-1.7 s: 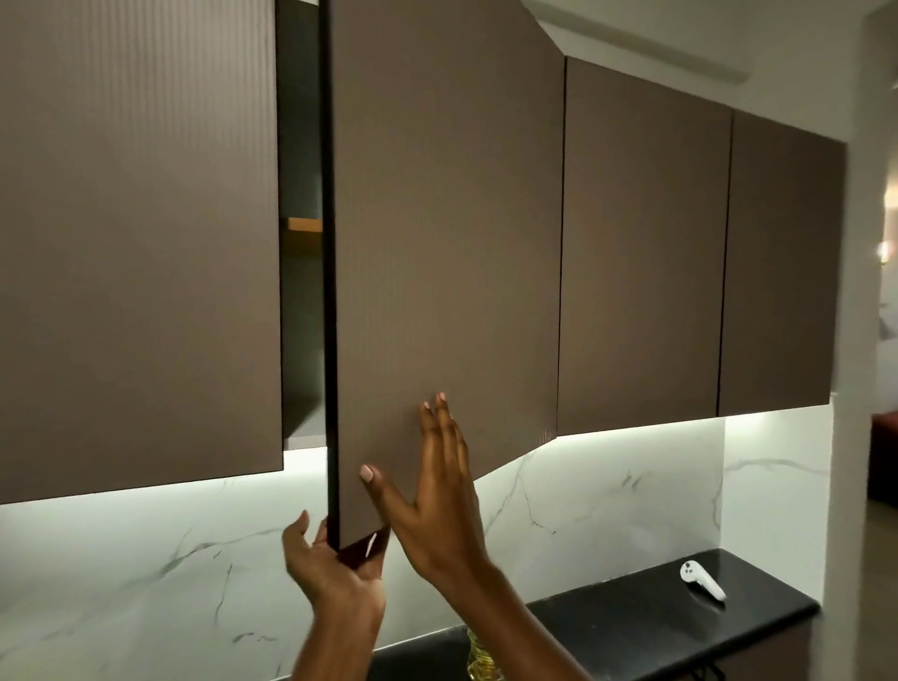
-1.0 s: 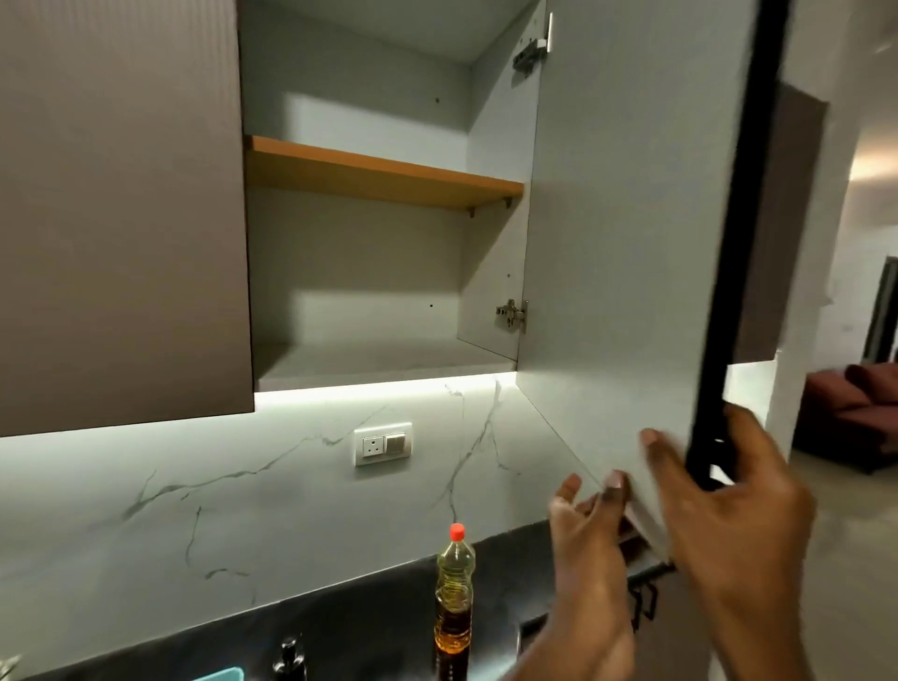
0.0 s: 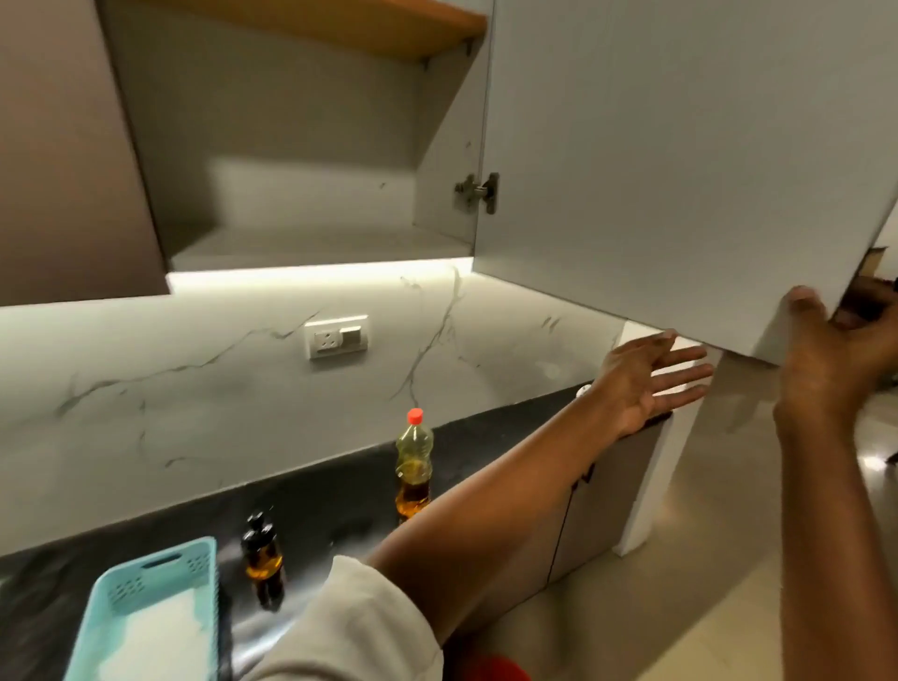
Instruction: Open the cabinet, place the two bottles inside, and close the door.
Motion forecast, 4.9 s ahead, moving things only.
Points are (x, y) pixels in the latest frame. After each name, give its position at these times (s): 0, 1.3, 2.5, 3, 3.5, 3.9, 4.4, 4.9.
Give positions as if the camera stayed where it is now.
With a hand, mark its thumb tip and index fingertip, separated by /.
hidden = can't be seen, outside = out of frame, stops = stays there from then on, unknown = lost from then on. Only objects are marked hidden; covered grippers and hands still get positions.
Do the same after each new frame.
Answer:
brown cabinet door with white inner face: (673, 126) (493, 118) stops
tall oil bottle with red cap: (414, 468) (412, 445) (380, 381) (366, 151) (348, 112) (325, 142) stops
small oil bottle with black cap: (261, 549) (268, 525) (305, 405) (280, 204) (286, 149) (276, 175) (276, 190) (274, 193)
right hand: (791, 292)/(821, 284) (400, 478)/(433, 454) (350, 428)/(387, 397) (332, 213)/(380, 198) (316, 153)/(345, 148) (300, 172)/(324, 174) (298, 181)/(316, 180) (308, 209)/(335, 195)

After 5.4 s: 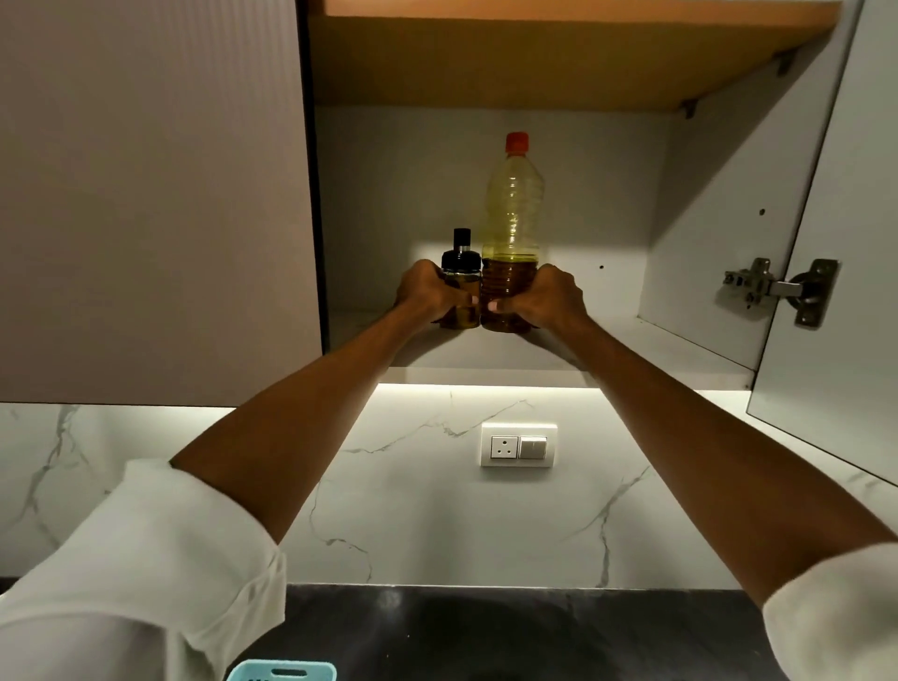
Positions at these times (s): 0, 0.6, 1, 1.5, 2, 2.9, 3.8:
brown cabinet door with white inner face: (859, 232) (859, 232) (859, 232) (859, 232) (859, 232) outside (610, 64)
left hand: (474, 299)/(451, 292) (469, 296)/(442, 286) (475, 295)/(452, 289) (867, 504)/(849, 419) unknown
right hand: (487, 300)/(518, 282) (488, 297)/(516, 275) (506, 300)/(562, 259) outside unknown

